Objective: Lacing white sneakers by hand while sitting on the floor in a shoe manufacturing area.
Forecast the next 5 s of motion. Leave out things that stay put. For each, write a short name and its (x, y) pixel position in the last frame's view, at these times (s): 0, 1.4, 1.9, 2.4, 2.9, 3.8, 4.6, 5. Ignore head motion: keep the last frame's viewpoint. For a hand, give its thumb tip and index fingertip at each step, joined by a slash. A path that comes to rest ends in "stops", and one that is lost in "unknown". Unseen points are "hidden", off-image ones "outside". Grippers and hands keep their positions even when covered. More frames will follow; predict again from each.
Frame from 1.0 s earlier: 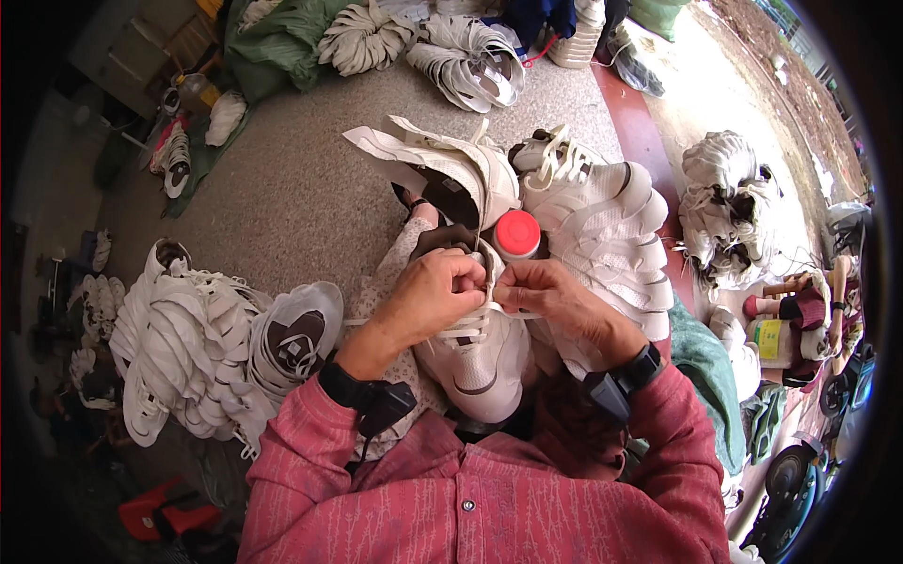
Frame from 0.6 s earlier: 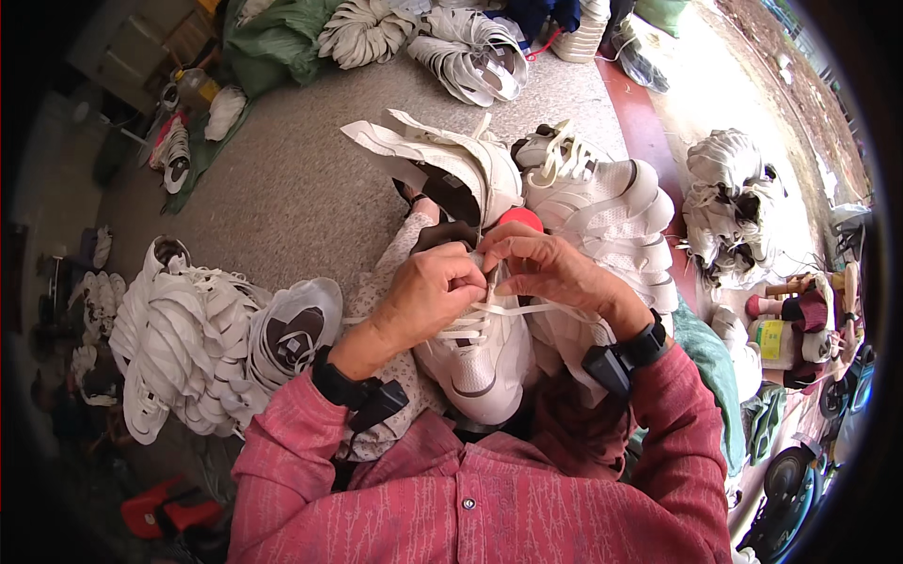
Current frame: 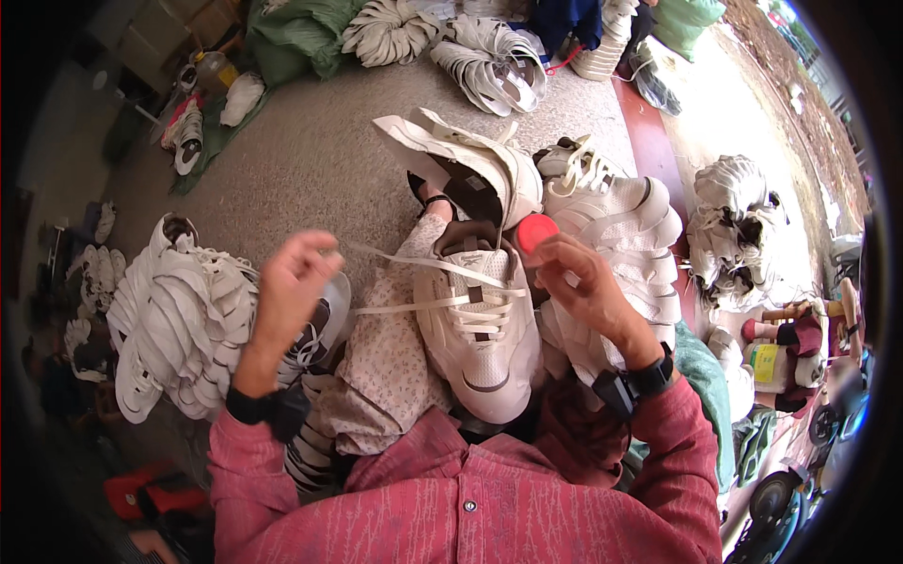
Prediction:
white shoelace: (459, 293) (440, 300) (430, 305) (467, 302) (460, 304) (467, 309) (467, 312) (486, 304)
left hand: (334, 259)/(333, 243) (275, 273)/(308, 268) (190, 307)/(198, 289) (409, 281)/(415, 285) (438, 298)/(433, 303) (456, 305)/(460, 284) (443, 334)/(449, 269) (467, 328)/(461, 291)
right hand: (547, 278)/(534, 263) (491, 282)/(494, 275) (638, 251)/(627, 229) (565, 272)/(562, 261) (475, 283)/(466, 275) (486, 299)/(475, 294) (476, 297)/(460, 283) (519, 215)/(513, 209)

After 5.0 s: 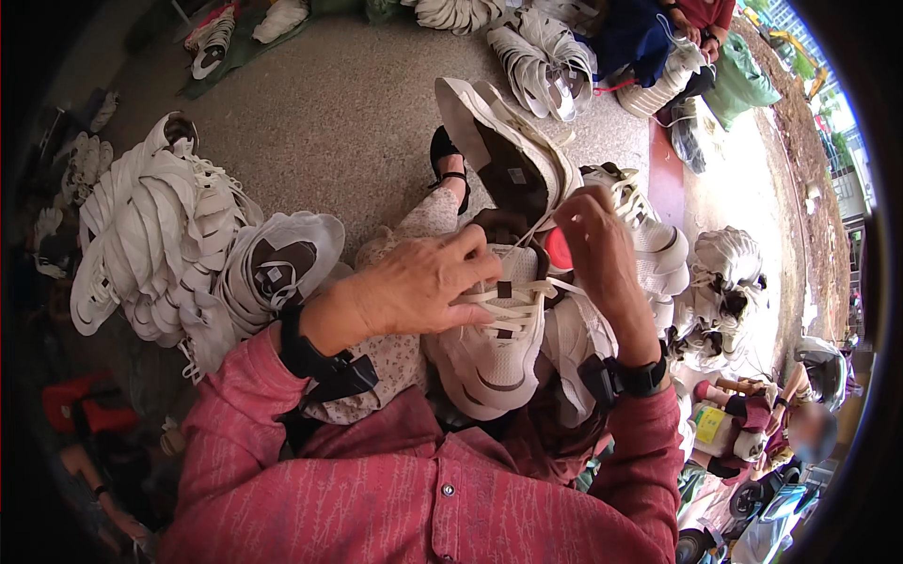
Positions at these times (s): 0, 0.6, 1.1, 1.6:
left hand: (480, 318)/(485, 280) (491, 308)/(478, 305) (465, 340)/(458, 329) (466, 327)/(463, 322)
right hand: (561, 223)/(556, 215) (604, 226)/(596, 221) (570, 287)/(561, 287) (552, 304)/(559, 299)

